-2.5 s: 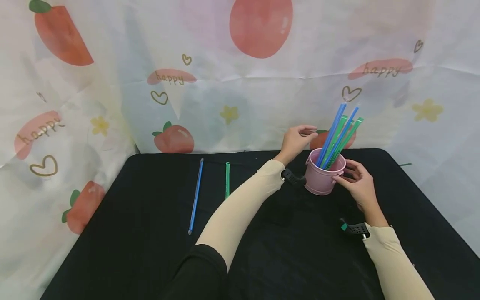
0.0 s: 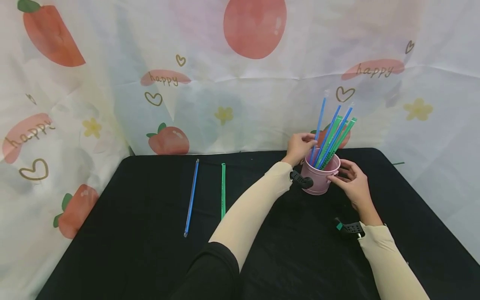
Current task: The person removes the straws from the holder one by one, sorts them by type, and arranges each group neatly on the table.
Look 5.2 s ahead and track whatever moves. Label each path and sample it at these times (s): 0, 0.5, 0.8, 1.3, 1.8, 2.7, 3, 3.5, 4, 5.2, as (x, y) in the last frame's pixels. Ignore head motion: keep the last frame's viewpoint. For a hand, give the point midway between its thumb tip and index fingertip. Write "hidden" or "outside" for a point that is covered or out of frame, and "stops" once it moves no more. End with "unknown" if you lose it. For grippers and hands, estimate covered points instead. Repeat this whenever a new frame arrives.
blue wrapped straw: (318, 133) (313, 127) (311, 118) (310, 109) (302, 106) (272, 138) (254, 146) (220, 160) (199, 175) (180, 195)
left hand: (325, 139) (321, 133) (320, 124) (320, 109) (311, 106) (281, 138) (264, 145) (230, 156) (209, 168) (190, 188)

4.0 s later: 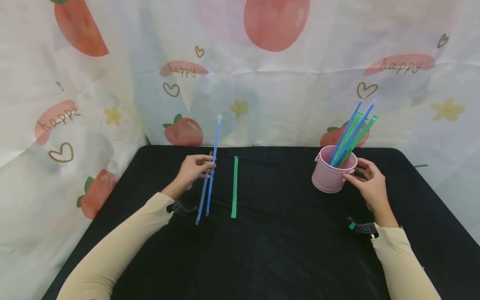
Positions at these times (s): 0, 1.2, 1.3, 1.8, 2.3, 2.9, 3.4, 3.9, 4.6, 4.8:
blue wrapped straw: (213, 166) (193, 185) (193, 185) stops
left hand: (223, 160) (203, 178) (203, 179) (204, 180) (205, 181) (204, 180) (201, 178) (197, 165) (204, 143) (211, 140)

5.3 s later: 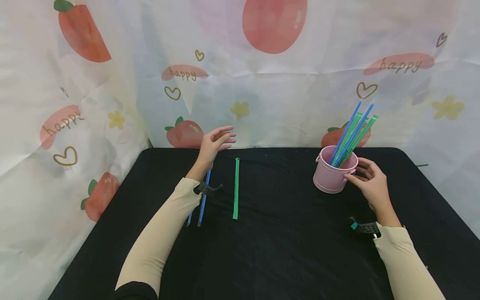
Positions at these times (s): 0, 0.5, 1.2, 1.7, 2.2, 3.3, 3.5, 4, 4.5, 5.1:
green wrapped straw: (357, 141) (357, 141) (357, 141) (357, 141) (357, 141) (368, 155) (366, 156) (363, 147) (352, 130) (340, 112)
left hand: (240, 131) (273, 120) (322, 125) (341, 135) (360, 143) (370, 159) (370, 160) (368, 152) (360, 131) (349, 108)

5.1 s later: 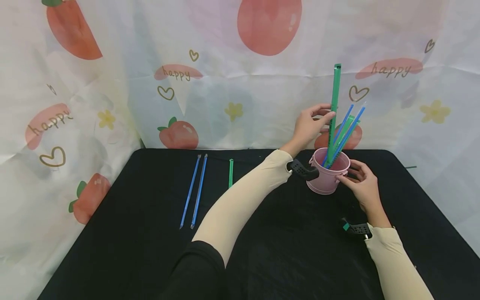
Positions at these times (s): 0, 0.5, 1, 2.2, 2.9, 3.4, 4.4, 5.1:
green wrapped straw: (333, 115) (309, 116) (279, 132) (240, 177) (239, 186) (239, 188) stops
left hand: (342, 111) (318, 112) (289, 125) (250, 167) (248, 178) stops

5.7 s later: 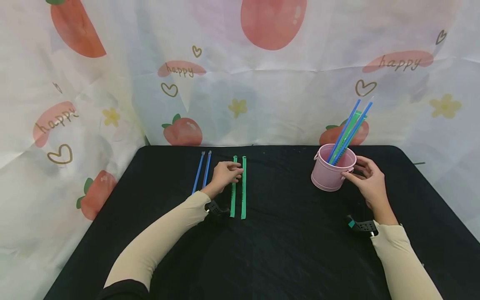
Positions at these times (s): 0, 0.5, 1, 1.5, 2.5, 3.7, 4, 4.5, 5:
blue wrapped straw: (344, 131) (344, 131) (344, 131) (344, 131) (344, 131) (343, 133) (338, 132) (332, 126) (328, 117)
left hand: (251, 168) (251, 161) (260, 154) (282, 145) (334, 130) (351, 136) (348, 136) (342, 130) (339, 117)

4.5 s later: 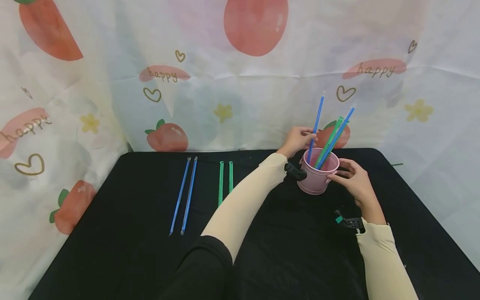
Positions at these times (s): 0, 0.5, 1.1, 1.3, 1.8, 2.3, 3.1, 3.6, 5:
blue wrapped straw: (316, 130) (311, 122) (313, 109) (309, 104) (293, 103) (277, 122) (242, 142) (222, 150) (174, 173)
left hand: (325, 134) (322, 122) (323, 105) (319, 100) (304, 98) (289, 117) (255, 135) (234, 141) (185, 162)

